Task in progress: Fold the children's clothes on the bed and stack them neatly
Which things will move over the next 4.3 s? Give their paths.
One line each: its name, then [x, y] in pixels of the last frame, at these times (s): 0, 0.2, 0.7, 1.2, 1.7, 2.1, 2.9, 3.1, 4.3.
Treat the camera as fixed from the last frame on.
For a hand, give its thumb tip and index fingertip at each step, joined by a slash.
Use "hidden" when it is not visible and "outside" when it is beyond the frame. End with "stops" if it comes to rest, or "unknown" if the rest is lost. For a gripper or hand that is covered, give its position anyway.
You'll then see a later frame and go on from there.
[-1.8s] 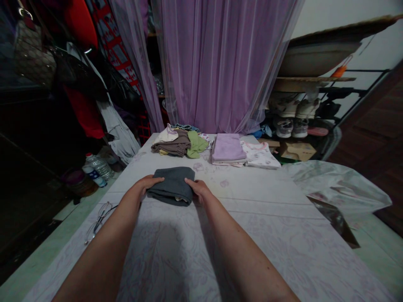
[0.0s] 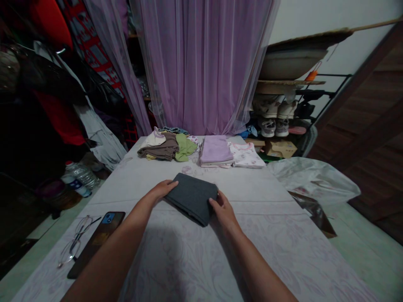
folded dark gray garment: [191, 198] [191, 200] [198, 197] [210, 199] [215, 191] [220, 139] [217, 144] stops
left hand: [181, 183]/[179, 186] [183, 187]/[178, 193] [185, 190]/[185, 182] [198, 196]/[202, 191] [210, 190]/[206, 181] [217, 142]/[212, 140] [215, 141]/[212, 145] [215, 141]/[206, 135] [227, 141]/[222, 138]
right hand: [210, 198]/[215, 188] [207, 195]/[210, 189] [212, 193]/[213, 184] [224, 189]/[216, 174] [225, 179]/[220, 162] [246, 175]/[240, 175] [240, 184]/[235, 185] [240, 184]/[235, 185] [242, 181]/[237, 182]

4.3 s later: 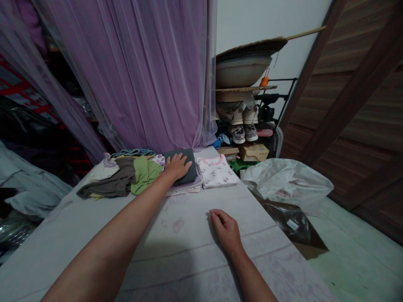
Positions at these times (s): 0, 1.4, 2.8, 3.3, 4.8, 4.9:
cream patterned long-sleeve shirt: [101, 169] [101, 169] [106, 167] [101, 197] [150, 251] [163, 249]
left hand: [191, 162]/[187, 157] [149, 204]/[149, 196] [100, 168]/[108, 169] [104, 190]/[101, 186] [127, 269]/[132, 248] [108, 267]/[111, 250]
right hand: [212, 213]/[209, 213] [212, 216]/[210, 214] [180, 215]/[180, 215] [179, 216]/[179, 215] [187, 254]/[183, 248] [206, 234]/[205, 223]

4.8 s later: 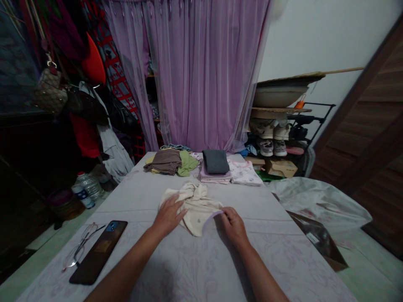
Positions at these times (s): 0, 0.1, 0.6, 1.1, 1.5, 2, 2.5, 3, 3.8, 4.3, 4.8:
cream patterned long-sleeve shirt: [194, 207] [202, 209] [211, 211] [207, 223] [213, 227] [204, 228] [215, 219] [219, 184] [188, 210] [188, 216] [193, 215]
left hand: [183, 210]/[183, 202] [170, 207]/[169, 200] [195, 209]/[189, 197] [172, 201]/[170, 195] [184, 201]/[185, 194] [189, 205]/[189, 186] [205, 207]/[209, 204] [199, 155]/[205, 154] [161, 175]/[159, 170] [180, 187]/[179, 183] [196, 182]/[196, 182]
right hand: [221, 212]/[218, 210] [236, 204]/[234, 200] [230, 214]/[236, 204] [242, 203]/[239, 194] [185, 229]/[188, 203] [201, 193]/[199, 196] [216, 193]/[212, 184] [242, 160]/[235, 159] [203, 179]/[200, 181] [202, 199]/[203, 200] [208, 210]/[208, 209]

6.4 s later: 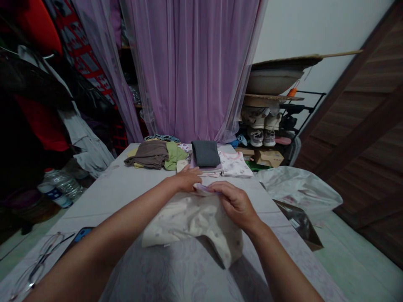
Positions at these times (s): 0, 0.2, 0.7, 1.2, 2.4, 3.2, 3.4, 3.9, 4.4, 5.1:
cream patterned long-sleeve shirt: [195, 216] [200, 218] [195, 182] [203, 181] [188, 221] [189, 220] [189, 220] [188, 220] [190, 220] [191, 222]
left hand: [193, 191]/[202, 186] [184, 189]/[184, 186] [167, 146]/[163, 147] [139, 140]/[137, 152] [172, 212]/[174, 202] [172, 211]/[174, 201] [172, 212]/[174, 202] [172, 211]/[174, 201] [171, 210]/[172, 201] [154, 188]/[151, 183]
right hand: [221, 195]/[207, 193] [228, 189]/[222, 179] [238, 159]/[236, 162] [259, 149]/[256, 155] [245, 206]/[243, 197] [266, 204]/[258, 199] [254, 209]/[249, 199] [232, 205]/[234, 196] [260, 199]/[258, 195] [256, 200]/[258, 202]

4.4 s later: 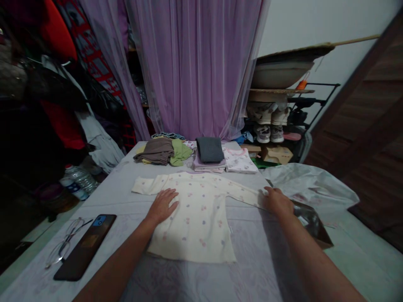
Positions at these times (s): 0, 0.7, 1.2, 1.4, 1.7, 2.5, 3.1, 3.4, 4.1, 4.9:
cream patterned long-sleeve shirt: [194, 212] [196, 214] [191, 213] [190, 213] [190, 212] [187, 209] [185, 204] [187, 199] [189, 193] [188, 191]
left hand: [177, 202]/[178, 194] [161, 181]/[158, 177] [152, 179]/[148, 180] [148, 180]/[146, 182] unknown
right hand: [264, 193]/[262, 190] [261, 195]/[262, 198] [249, 186]/[251, 188] [247, 188]/[249, 183] [210, 220]/[206, 216] [200, 252]/[195, 238] [199, 216]/[204, 222] [200, 212]/[207, 217] [218, 182]/[213, 186] [216, 193]/[217, 187]

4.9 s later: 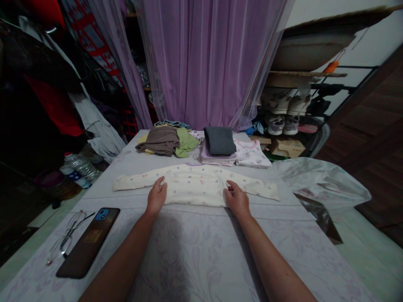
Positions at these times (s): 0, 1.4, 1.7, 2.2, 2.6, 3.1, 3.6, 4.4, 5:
left hand: [165, 182]/[163, 177] [194, 196]/[190, 182] [194, 196]/[190, 183] [199, 190]/[199, 185] [231, 193]/[232, 187] [225, 185]/[226, 178] [215, 178]/[213, 176] [192, 169]/[189, 166] [183, 171]/[180, 161]
right hand: [226, 188]/[226, 181] [222, 197]/[219, 190] [267, 190]/[276, 187] [272, 188]/[278, 185] unknown

